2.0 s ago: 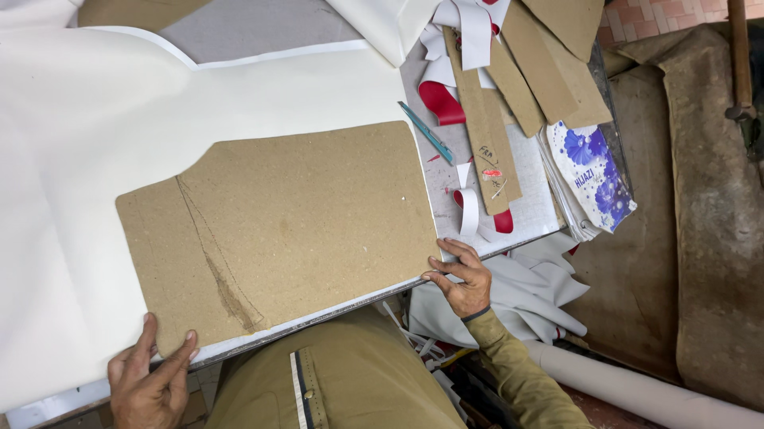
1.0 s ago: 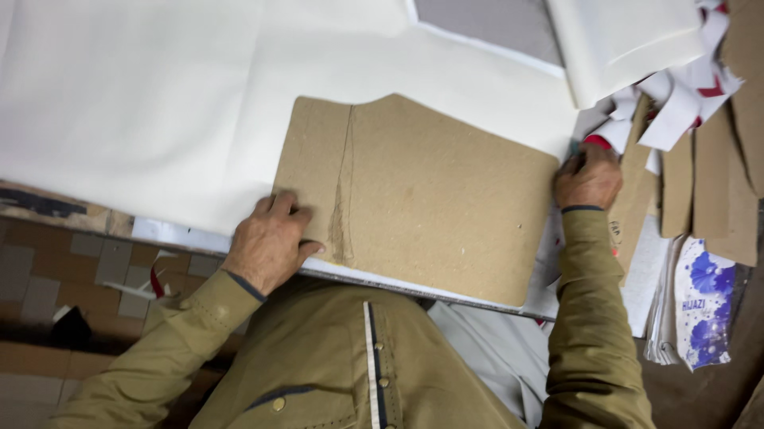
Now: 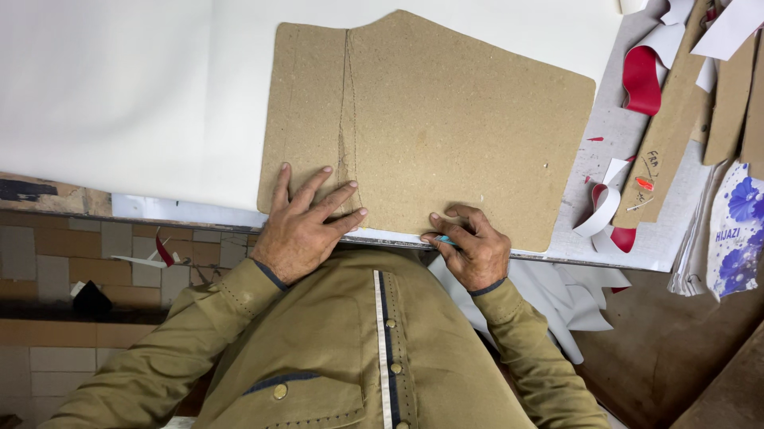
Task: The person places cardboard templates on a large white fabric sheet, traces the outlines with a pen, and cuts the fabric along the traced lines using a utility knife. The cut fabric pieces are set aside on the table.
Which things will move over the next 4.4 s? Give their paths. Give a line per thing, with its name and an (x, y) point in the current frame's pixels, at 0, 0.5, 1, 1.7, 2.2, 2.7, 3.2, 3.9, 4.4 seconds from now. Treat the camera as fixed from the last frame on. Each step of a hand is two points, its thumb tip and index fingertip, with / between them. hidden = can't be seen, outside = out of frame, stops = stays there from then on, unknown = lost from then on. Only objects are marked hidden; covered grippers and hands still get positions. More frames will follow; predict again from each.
large cardboard template: (424, 137) (450, 135) stops
teal utility knife: (446, 240) (453, 239) (487, 236) (368, 43) (371, 38) (451, 14) outside (455, 48) (646, 123)
left hand: (347, 235)/(361, 219) (360, 221)/(354, 206) (383, 149)/(354, 79) (389, 147)/(329, 69) (390, 143)/(329, 68) (393, 134)/(330, 62) (391, 138)/(358, 66) (373, 145)/(344, 69) (354, 143)/(325, 76)
right hand: (425, 240)/(435, 219) (428, 244)/(442, 225) (462, 222)/(459, 197) (342, 40)/(330, 22) (344, 48)/(331, 22) (423, 29)/(416, 28) outside (446, 55)/(433, 32) (626, 121)/(618, 104)

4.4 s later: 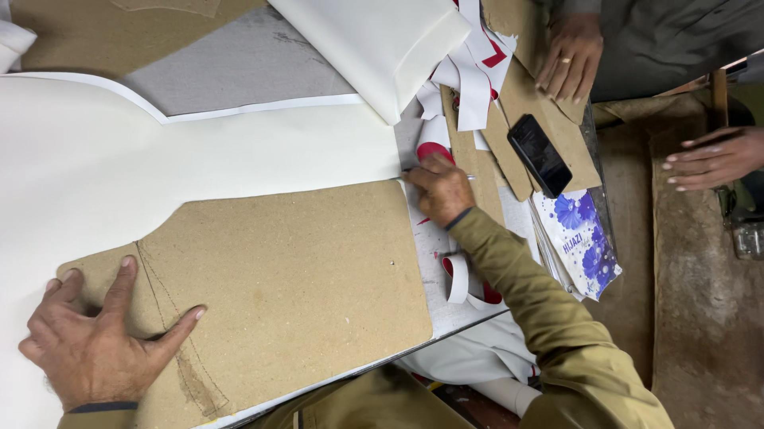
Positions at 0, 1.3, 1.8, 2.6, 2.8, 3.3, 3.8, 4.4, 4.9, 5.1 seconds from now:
large cardboard template: (269, 298) (269, 298) (269, 298) (269, 298) (269, 298) (269, 298) (269, 298) (301, 266) (476, 78) (533, 52)
teal utility knife: (436, 178) (115, 289) (141, 401) outside (218, 404) (437, 218) (463, 236) stops
left hand: (191, 321)/(127, 281) (138, 259)/(201, 246) (142, 250)/(199, 240) (129, 246)/(191, 236) (127, 223)/(184, 227) (134, 297)/(100, 269) (159, 294)/(118, 271) (164, 308)/(114, 275) (192, 303)/(135, 274) (188, 306)/(131, 277)
right hand: (421, 183)/(405, 175) (87, 294)/(98, 268) (109, 409)/(119, 380) outside (233, 421)/(219, 402) (450, 234)/(447, 212) (418, 286)/(438, 246) (367, 317)/(361, 304) (512, 171)/(501, 164) (549, 126)/(542, 116)

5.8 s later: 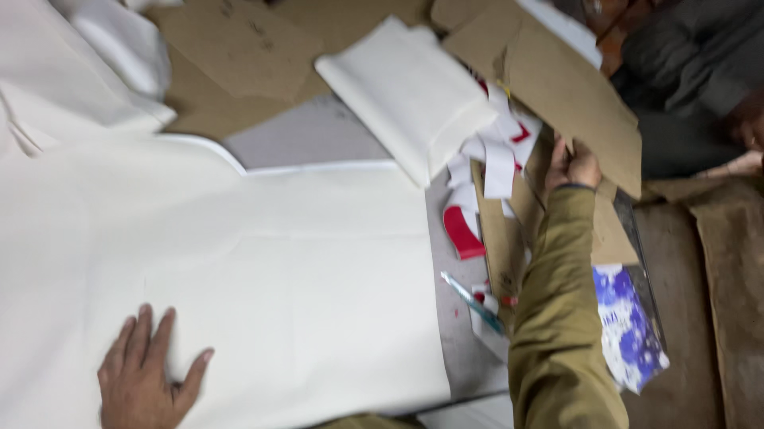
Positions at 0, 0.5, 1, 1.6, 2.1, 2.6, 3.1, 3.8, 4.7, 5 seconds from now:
large cardboard template: (552, 83) (500, 60) stops
large white fabric sheet: (78, 238) (78, 238) (78, 238) (78, 238) (62, 234) (32, 238) outside outside (24, 304) (36, 271)
white fabric panel: (310, 322) (310, 322) (291, 325) (175, 392) (321, 394) (577, 203) (388, 64) stops
left hand: (205, 350)/(166, 313) (205, 348)/(167, 310) (194, 350)/(154, 310) (180, 353)/(140, 314) (195, 326)/(165, 285) (218, 298)/(213, 252) outside/(101, 373) (105, 422)/(138, 388) (226, 345)/(202, 286) (223, 341)/(195, 286)
right hand: (578, 138)/(574, 128) (497, 232)/(491, 232) (397, 347)/(417, 317) (225, 377)/(258, 307) (362, 390)/(345, 349) (558, 245)/(565, 241) (388, 199)/(409, 167) (440, 175)/(456, 154) (357, 198)/(365, 169) (324, 168)/(329, 134)

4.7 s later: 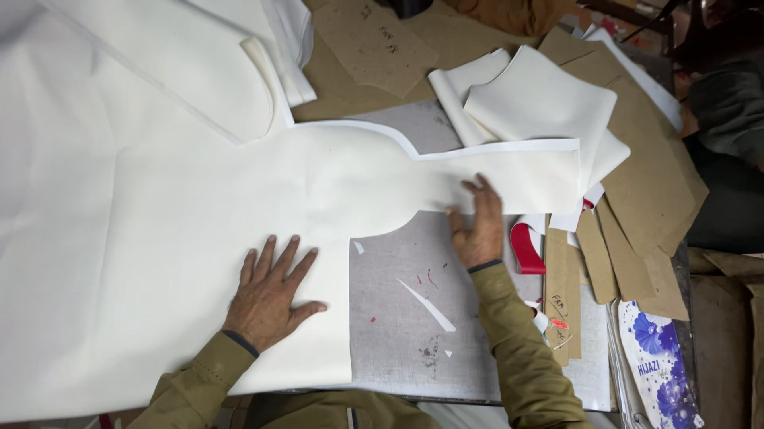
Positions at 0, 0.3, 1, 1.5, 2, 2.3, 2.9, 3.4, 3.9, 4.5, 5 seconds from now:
large white fabric sheet: (179, 232) (138, 232) stops
small cardboard template with handwriting: (375, 45) (375, 45) (375, 45) (375, 45) (362, 50) (352, 54) (291, 249) (282, 283) (289, 286) (294, 283) (298, 283)
left hand: (327, 305)/(316, 250) (325, 301)/(313, 249) (330, 295)/(318, 243) (348, 295)/(327, 232) (351, 303)/(321, 231) (350, 302)/(320, 231) (252, 268)/(235, 237) (244, 306)/(227, 277) (266, 371)/(248, 315) (283, 372)/(273, 309) (292, 376)/(288, 316)
right hand: (455, 205)/(471, 181) (429, 175)/(439, 146) (419, 151)/(446, 146) (410, 104)/(438, 90) (366, 86)/(414, 36) (385, 46)/(406, 44) (339, 291)/(353, 284) (329, 375)/(330, 306) (331, 368)/(329, 331) (342, 358)/(343, 339) (348, 355)/(353, 341)

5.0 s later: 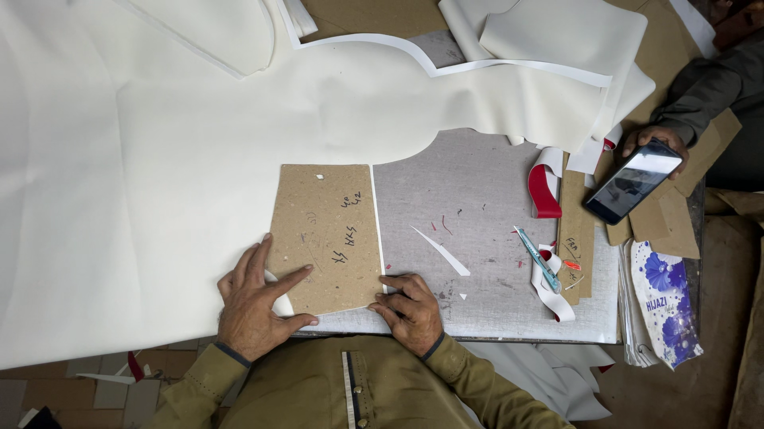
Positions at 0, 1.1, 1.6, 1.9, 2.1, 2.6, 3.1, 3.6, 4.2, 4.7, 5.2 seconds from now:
left hand: (317, 328)/(310, 271) (317, 331)/(309, 271) (306, 248)/(282, 185) (317, 236)/(289, 172) (314, 239)/(286, 175) (314, 240)/(284, 175) (315, 240)/(280, 176) (315, 234)/(275, 168) (315, 246)/(293, 173) (284, 260)/(301, 172) (285, 270)/(304, 204)
right hand: (371, 309)/(376, 296) (371, 310)/(371, 295) (426, 147)/(450, 127) (421, 127)/(443, 109) (420, 138)/(450, 112) (421, 138)/(454, 119) (429, 135)/(452, 120) (463, 119)/(453, 125) (375, 303)/(379, 283) (376, 310)/(381, 292) (481, 227)/(517, 203)

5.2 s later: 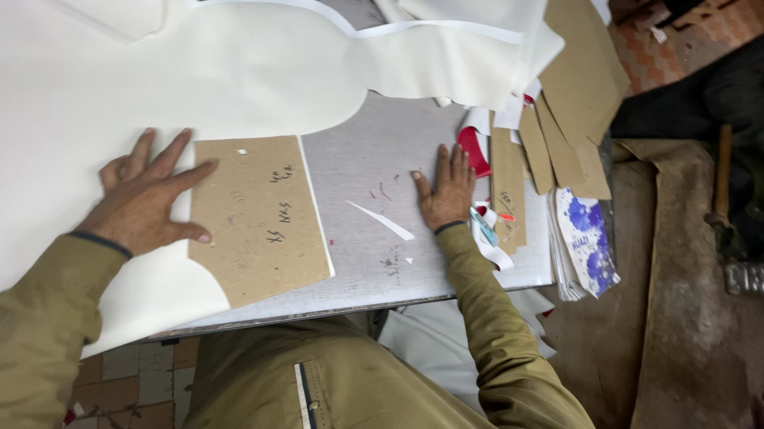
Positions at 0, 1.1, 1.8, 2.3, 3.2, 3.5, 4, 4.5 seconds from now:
teal utility knife: (483, 226) (337, 270) (363, 241) (222, 126) (365, 111) (311, 227) (211, 181) (232, 265)
left hand: (211, 244)/(220, 169) (270, 279)/(264, 227) (263, 286)/(234, 192) (259, 284)/(264, 174) (254, 273)/(264, 176) (260, 152)/(276, 151) (239, 159)/(273, 159) (271, 156)/(269, 152)
right hand: (417, 173)/(448, 144) (325, 272)/(323, 248) (348, 243)/(353, 221) (254, 142)/(232, 127) (376, 119)/(368, 119) (302, 205)/(295, 185) (210, 176)/(215, 153) (229, 270)/(235, 248)

